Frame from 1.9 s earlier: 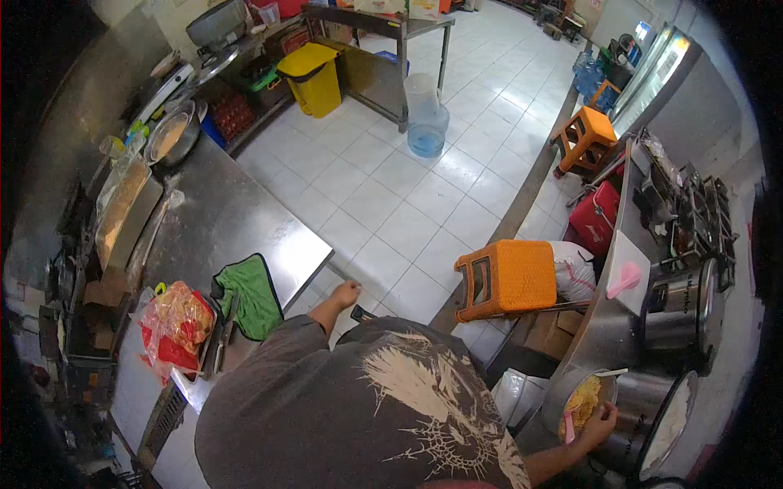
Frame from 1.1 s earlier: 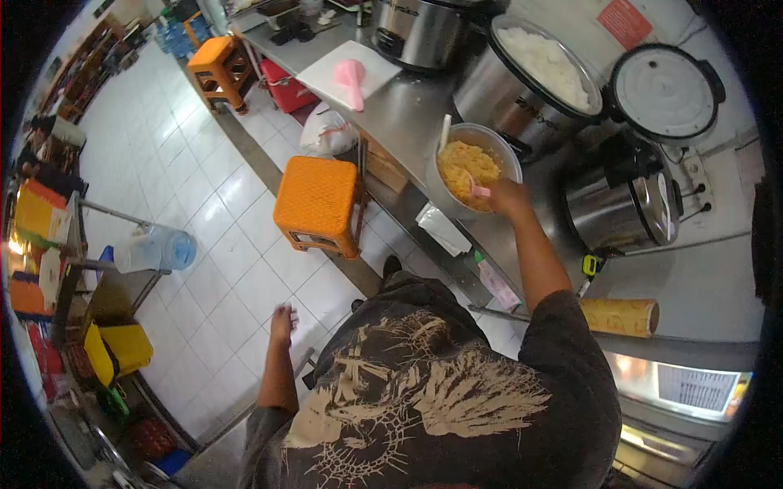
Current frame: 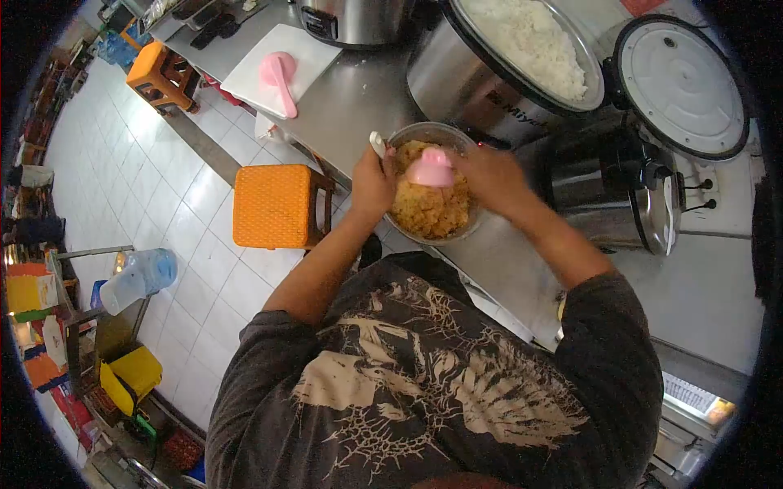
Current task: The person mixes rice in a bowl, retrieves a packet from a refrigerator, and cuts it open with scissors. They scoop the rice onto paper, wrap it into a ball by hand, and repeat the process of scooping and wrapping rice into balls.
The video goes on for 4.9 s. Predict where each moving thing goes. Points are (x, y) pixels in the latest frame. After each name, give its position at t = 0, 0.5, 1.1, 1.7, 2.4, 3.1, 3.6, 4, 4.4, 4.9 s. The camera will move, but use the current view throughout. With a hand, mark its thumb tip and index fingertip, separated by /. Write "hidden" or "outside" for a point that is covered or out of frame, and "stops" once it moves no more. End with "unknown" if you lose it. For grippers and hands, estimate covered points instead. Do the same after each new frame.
pink plastic rice scoop: (432, 169) (444, 195) (434, 149) (417, 202) (411, 180) (438, 156) (406, 155) (409, 173) (429, 157) (398, 168)
metal bowl of seasoned rice: (431, 183) (432, 185) (423, 173) (427, 180) (430, 174) (423, 168) (419, 165) stops
white-handled utensil: (378, 144) (383, 141) (378, 127) (380, 133) (387, 137) (384, 146) (374, 132) stops
left hand: (391, 147)/(385, 144) (394, 148)/(385, 147) (392, 131)/(390, 128) (394, 138)/(392, 135) (396, 136)/(394, 132) (392, 150)/(385, 143) (384, 137)/(376, 134) (384, 135)/(372, 122) (331, 170)/(318, 153) (194, 343)/(197, 345)
right hand: (457, 174)/(444, 158) (457, 205)/(464, 192) (477, 169)/(463, 145) (422, 210)/(417, 206) (426, 187)/(418, 172) (450, 167)/(446, 147) (424, 159)/(428, 142) (430, 167)/(431, 158) (453, 162)/(449, 143) (250, 230)/(253, 218)

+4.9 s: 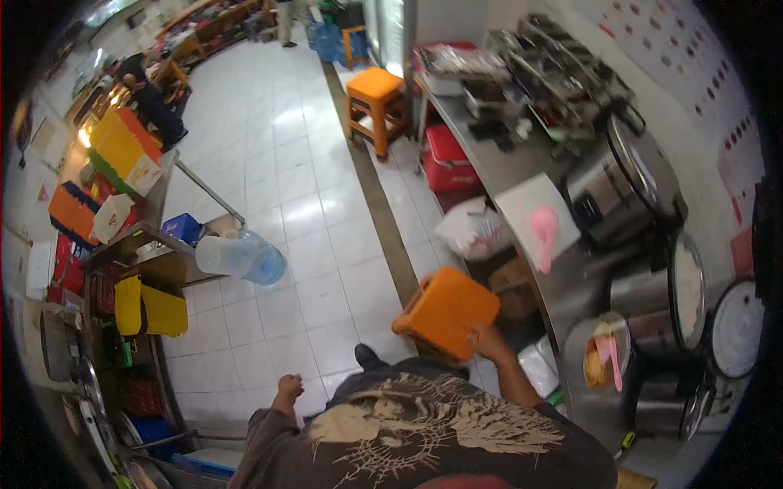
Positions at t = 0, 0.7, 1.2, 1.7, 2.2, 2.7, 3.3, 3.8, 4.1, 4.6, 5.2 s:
orange plastic stool: (448, 313) (421, 261) hidden hidden hidden hidden (311, 3) hidden hidden hidden hidden
glass refrigerator door: (394, 31) (394, 31) (394, 31) (394, 31) (389, 5) (385, 5) outside outside outside stops
left hand: (297, 373)/(297, 376) (98, 137)/(96, 116) (164, 34)/(166, 23) outside (221, 50)/(219, 53) (254, 98)/(251, 104) (306, 27)/(305, 29) outside outside outside outside
right hand: (469, 336)/(470, 326) (412, 258)/(413, 263) (351, 141)/(353, 145) (338, 81)/(339, 83) outside outside (324, 12)/(333, 18) (325, 36)/(330, 38) (329, 37)/(335, 41) stops

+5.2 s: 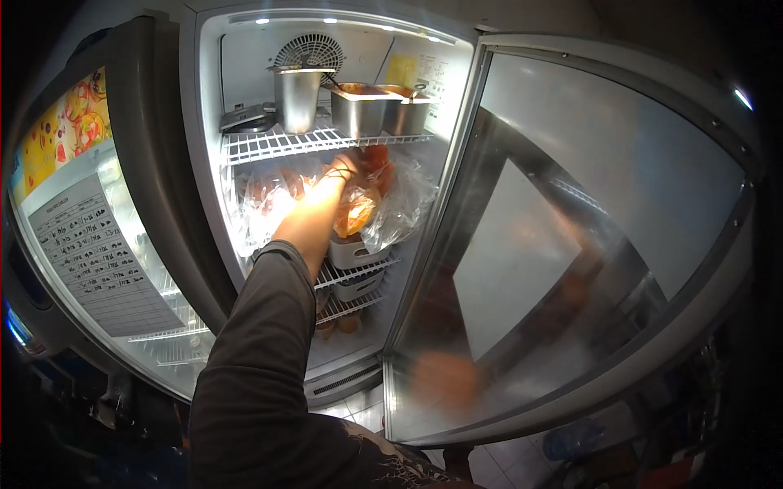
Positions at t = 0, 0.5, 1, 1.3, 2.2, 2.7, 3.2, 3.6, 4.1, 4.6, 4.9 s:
orange sauce packet: hidden hidden (370, 160) (341, 185) (215, 372) (184, 436) (203, 442) (209, 451) (217, 463) (233, 459) (231, 462)
left hand: (369, 162)/(358, 156) (368, 156)/(358, 149) (369, 167)/(372, 157) (334, 191)/(336, 189) (205, 367)/(211, 372) (169, 438)/(173, 439) (184, 448)/(182, 447) (190, 454)/(187, 452) (210, 470)/(195, 458) (236, 469)/(237, 471) (233, 469)/(234, 472)
right hand: (464, 420)/(462, 413) (468, 426)/(466, 418) (467, 426)/(465, 417) (474, 418)/(471, 410) (226, 381)/(222, 370) (209, 430)/(202, 421) (233, 444)/(223, 434) (232, 443)/(220, 436) (236, 449)/(226, 448) (236, 462)/(228, 458) (237, 467)/(237, 463)

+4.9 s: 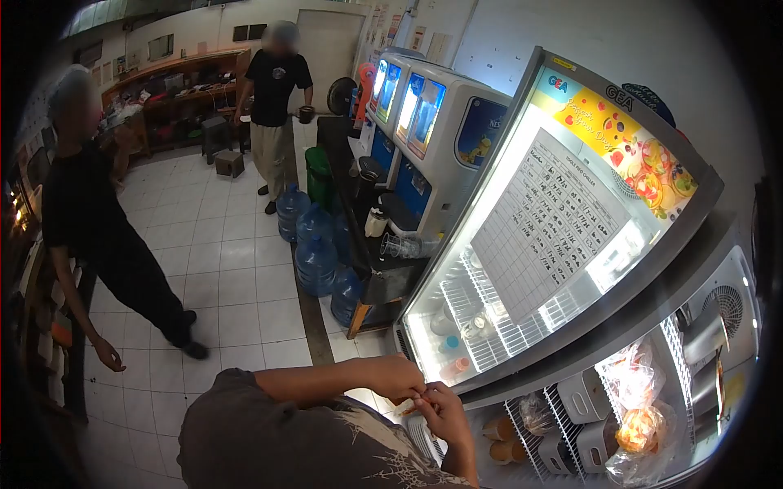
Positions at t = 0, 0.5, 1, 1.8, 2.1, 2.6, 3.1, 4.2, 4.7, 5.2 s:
orange sauce packet: (425, 398) (430, 402) (451, 383) (420, 410) (414, 404) (426, 379) (409, 374) (323, 417) (262, 451) outside
orange sauce packet: hidden hidden hidden (445, 422) (441, 414) (589, 411) (661, 416) hidden hidden hidden
left hand: (416, 399)/(408, 396) (449, 390)/(438, 390) (447, 376)/(448, 379) (447, 405)/(439, 401) (444, 397)/(439, 394) (432, 359)/(429, 369) (412, 351)/(415, 362) (317, 412)/(314, 407) (258, 445)/(257, 438) outside/(224, 487)
right hand: (418, 402)/(421, 400) (454, 389)/(447, 394) (469, 383)/(459, 378) (455, 407)/(451, 408) (450, 400)/(445, 403) (614, 414)/(610, 412) (665, 421)/(673, 418) (324, 418)/(329, 416) (270, 453)/(276, 453) outside

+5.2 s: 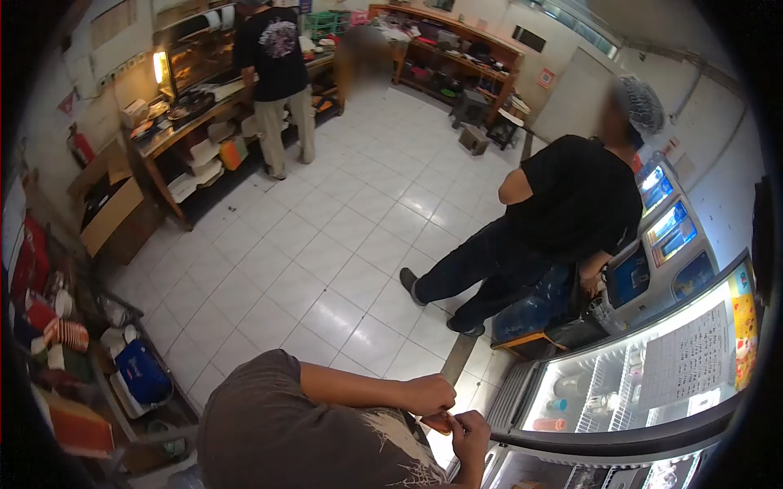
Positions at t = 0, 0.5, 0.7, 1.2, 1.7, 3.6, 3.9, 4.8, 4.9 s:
orange sauce packet: (440, 422) (398, 479) (397, 479) (380, 471) (411, 420) hidden (482, 332) (437, 329) (440, 329)
left hand: (440, 415)/(438, 408) (401, 476)/(395, 471) (399, 483)/(392, 475) (384, 470)/(382, 464) (404, 410)/(402, 415) unknown
right hand: (452, 422)/(456, 422) (408, 475)/(413, 474) (409, 474)/(414, 474) (392, 471)/(397, 468) outside unknown

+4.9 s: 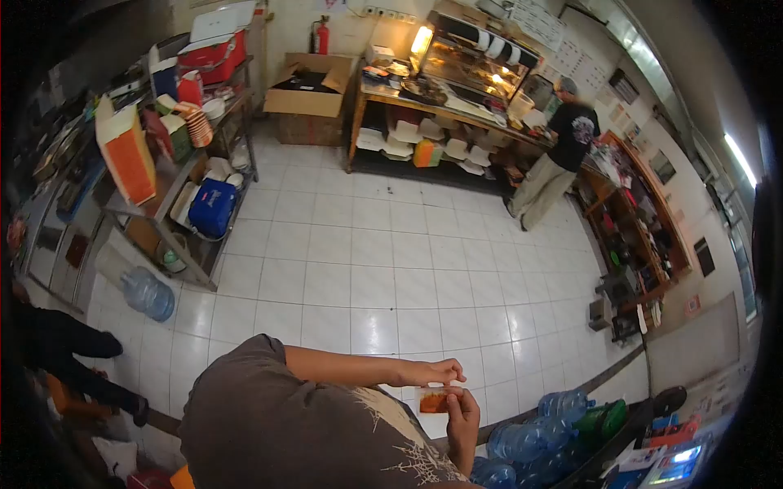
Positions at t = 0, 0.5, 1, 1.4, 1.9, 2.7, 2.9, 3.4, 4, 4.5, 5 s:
orange sauce packet: (433, 401) (437, 395) (463, 397) (483, 406) (503, 410) (424, 484) outside outside outside outside outside
orange sauce packet: hidden (457, 411) (476, 418) (492, 424) (457, 455) outside outside outside hidden hidden hidden
left hand: (459, 375)/(457, 383) (456, 397)/(454, 392) (489, 397)/(484, 394) (511, 399)/(504, 402) (513, 398)/(515, 403) outside/(427, 488) outside outside outside outside outside
right hand: (451, 395)/(444, 393) (466, 399)/(465, 399) (492, 400)/(485, 405) (511, 409)/(505, 411) (503, 427)/(500, 421) outside outside outside unknown

